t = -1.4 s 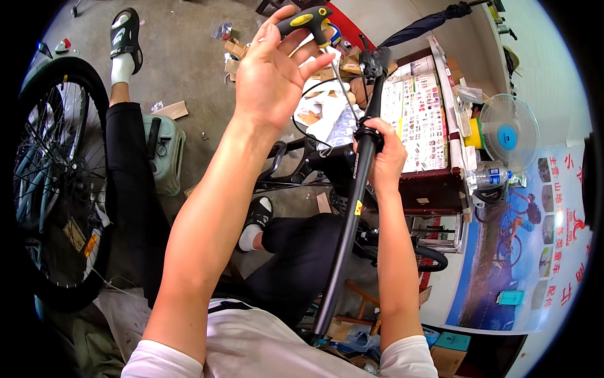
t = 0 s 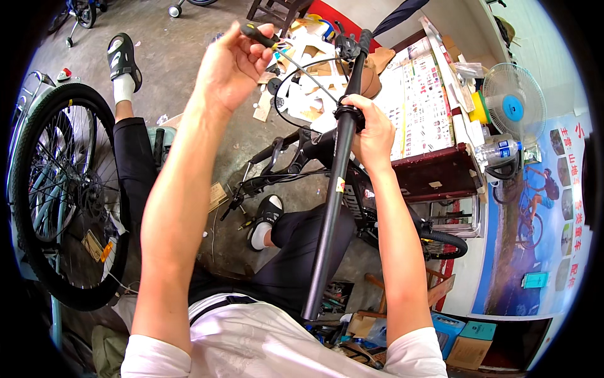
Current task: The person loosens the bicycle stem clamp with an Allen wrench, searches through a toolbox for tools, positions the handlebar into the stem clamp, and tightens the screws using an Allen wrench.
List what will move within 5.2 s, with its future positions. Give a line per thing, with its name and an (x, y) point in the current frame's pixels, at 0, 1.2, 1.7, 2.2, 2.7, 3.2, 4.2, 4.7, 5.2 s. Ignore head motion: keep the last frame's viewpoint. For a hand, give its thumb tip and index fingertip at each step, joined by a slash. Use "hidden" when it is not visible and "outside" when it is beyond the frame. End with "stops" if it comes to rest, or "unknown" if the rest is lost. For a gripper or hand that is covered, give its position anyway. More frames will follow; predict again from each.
left hand: (237, 21)/(269, 25) (245, 12)/(279, 24) (264, 31)/(258, 21) (242, 26)/(270, 24) (251, 39)/(252, 25) (228, 34)/(255, 29) (235, 33)/(257, 25) (250, 20)/(281, 27) (256, 34)/(252, 22)

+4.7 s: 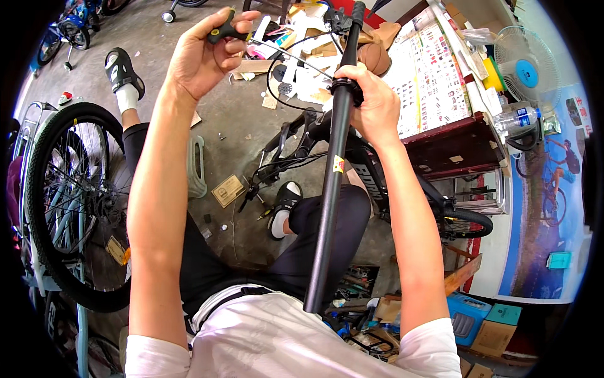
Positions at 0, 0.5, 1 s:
black and yellow T-handle Allen wrench: (253, 40) (250, 37) (257, 25)
left hand: (219, 11)/(255, 11) (230, 24)/(226, 13) (199, 33)/(232, 20)

